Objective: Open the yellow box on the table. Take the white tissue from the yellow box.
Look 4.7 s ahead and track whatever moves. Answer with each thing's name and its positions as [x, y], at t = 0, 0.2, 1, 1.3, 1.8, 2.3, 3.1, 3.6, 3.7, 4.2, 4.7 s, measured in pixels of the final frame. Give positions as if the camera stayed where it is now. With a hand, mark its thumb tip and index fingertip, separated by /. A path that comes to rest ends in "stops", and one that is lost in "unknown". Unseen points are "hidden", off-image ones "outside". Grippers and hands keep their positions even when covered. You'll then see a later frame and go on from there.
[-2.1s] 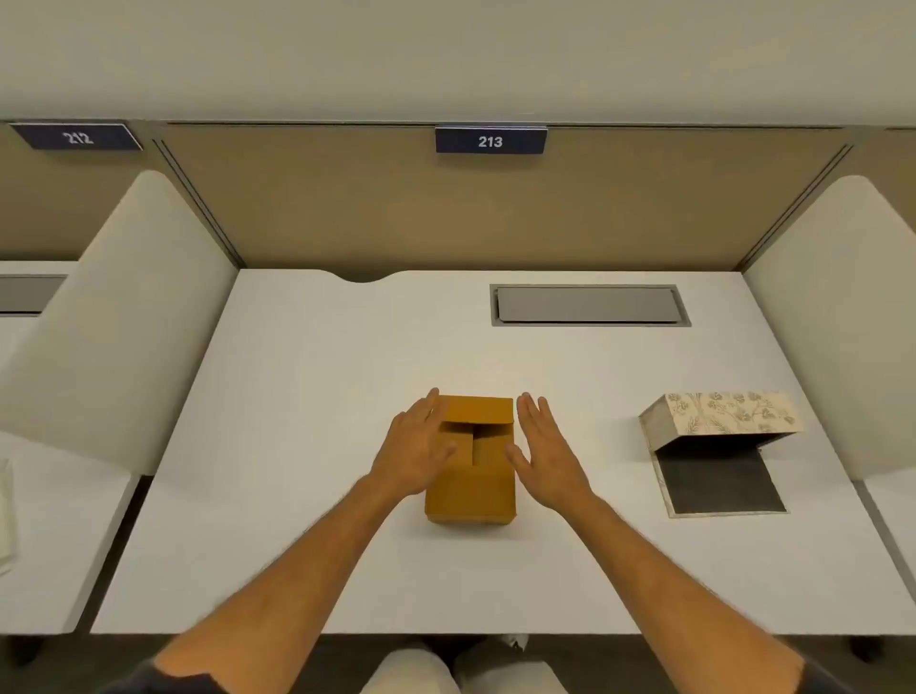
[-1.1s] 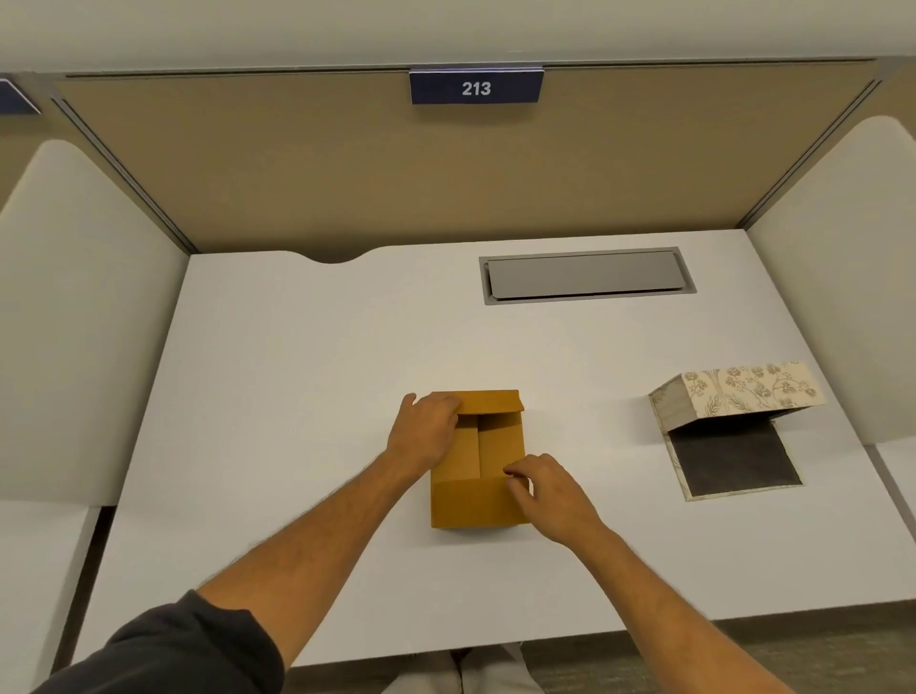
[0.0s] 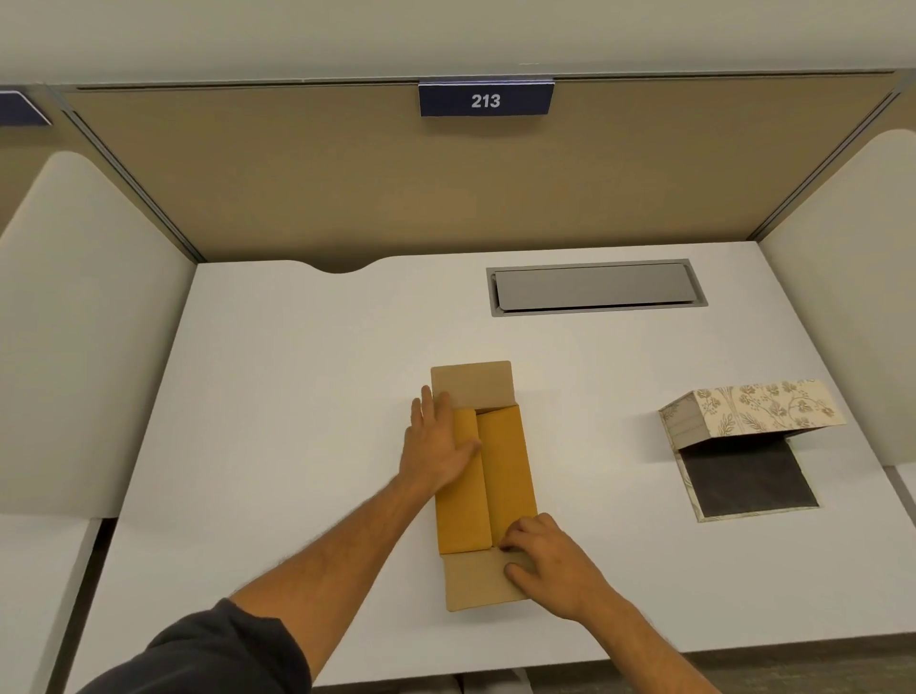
left hand: [482, 439]/[440, 390] [508, 470]/[451, 407] [430, 448]/[430, 417] [429, 454]/[431, 417] [425, 454]/[423, 427] [408, 466]/[391, 450] [482, 466]/[466, 431] [478, 478]/[464, 459] [478, 476]/[460, 461] [480, 469]/[451, 460] [479, 460]/[451, 456]
right hand: [505, 559]/[497, 542] [497, 545]/[489, 532] [477, 510]/[465, 498] [481, 509]/[474, 502] [575, 494]/[561, 484] [571, 504]/[567, 491] [524, 468]/[521, 454] [479, 477]/[486, 464] [480, 478]/[486, 466] [475, 480]/[489, 470] [472, 475]/[484, 467]

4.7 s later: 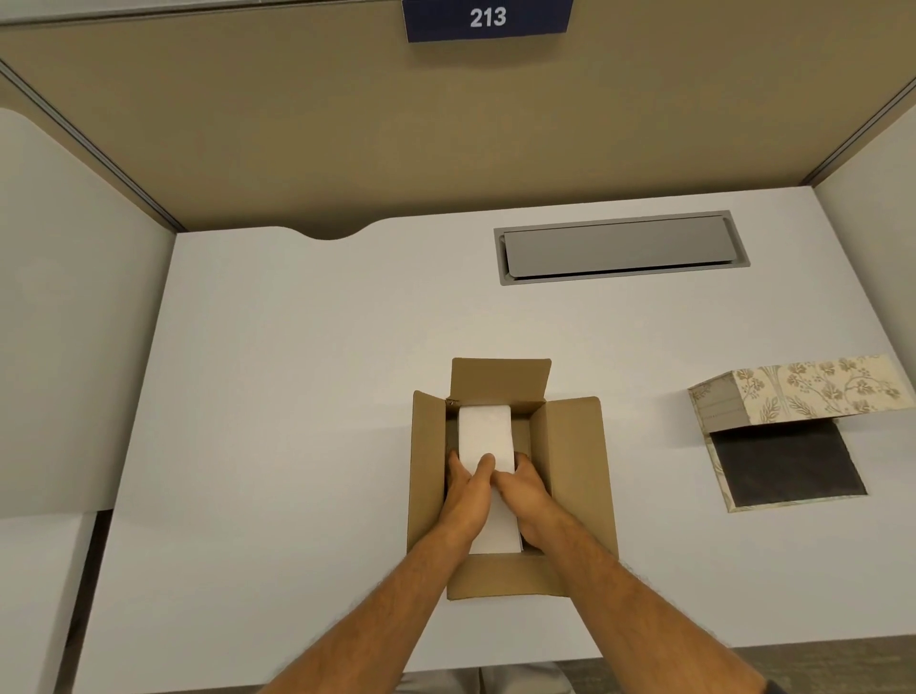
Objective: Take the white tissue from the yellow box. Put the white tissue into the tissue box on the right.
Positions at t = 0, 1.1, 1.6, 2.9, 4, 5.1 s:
white tissue stack: [490, 477] [488, 482] [489, 473] [878, 550] [850, 463] [801, 457]
left hand: [486, 453]/[455, 445] [464, 462]/[470, 464] [463, 443]/[467, 443] [874, 514]/[889, 544] [769, 443]/[754, 444] [743, 449]/[722, 428]
right hand: [478, 467]/[492, 456] [478, 475]/[491, 455] [476, 457]/[496, 435] [913, 462]/[862, 425] outside/[902, 448] [864, 448]/[847, 449]

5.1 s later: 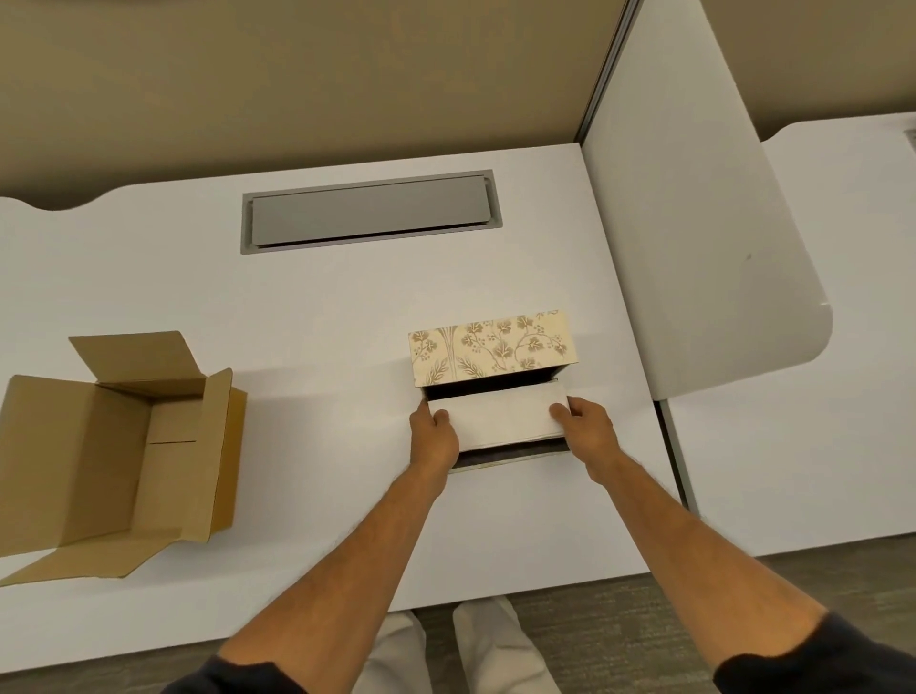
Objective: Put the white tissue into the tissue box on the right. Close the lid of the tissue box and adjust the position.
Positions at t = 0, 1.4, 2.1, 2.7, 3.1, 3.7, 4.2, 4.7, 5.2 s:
floral tissue box: [494, 378] [494, 378] [494, 378] [494, 378] [494, 378] [493, 378] [496, 383] [503, 403] [504, 405]
left hand: [437, 413]/[432, 393] [465, 460]/[454, 399] [440, 457]/[462, 381] [452, 456]/[461, 382] [443, 445]/[418, 425] [412, 370]/[424, 362] [414, 381]/[418, 369] [425, 450]/[427, 445] [424, 453]/[427, 448]
right hand: [556, 405]/[551, 407] [544, 450]/[539, 382] [555, 438]/[524, 369] [539, 449]/[530, 372] [568, 406]/[581, 385] [590, 338]/[586, 335] [578, 354]/[576, 354] [587, 424]/[585, 426] [584, 430]/[585, 427]

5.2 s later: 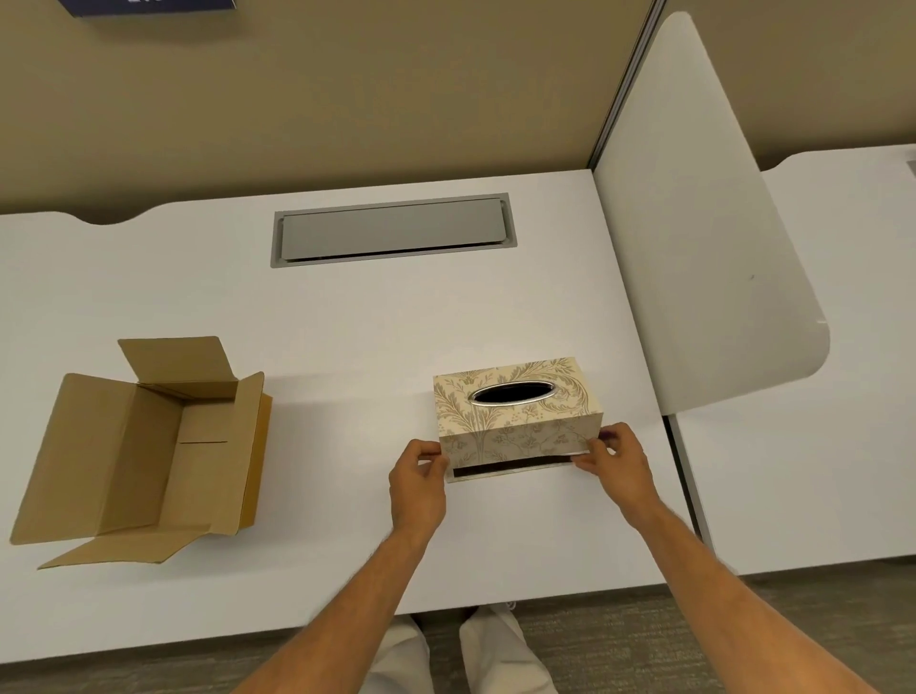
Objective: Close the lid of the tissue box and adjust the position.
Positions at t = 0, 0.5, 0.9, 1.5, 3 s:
left hand: [441, 457]/[444, 453] [431, 403]/[433, 390] [430, 402]/[432, 390] [431, 405]/[434, 392] [443, 473]/[446, 465]
right hand: [594, 440]/[595, 437] [577, 415]/[586, 400] [571, 434]/[575, 430] [572, 424]/[575, 418] [590, 463]/[592, 461]

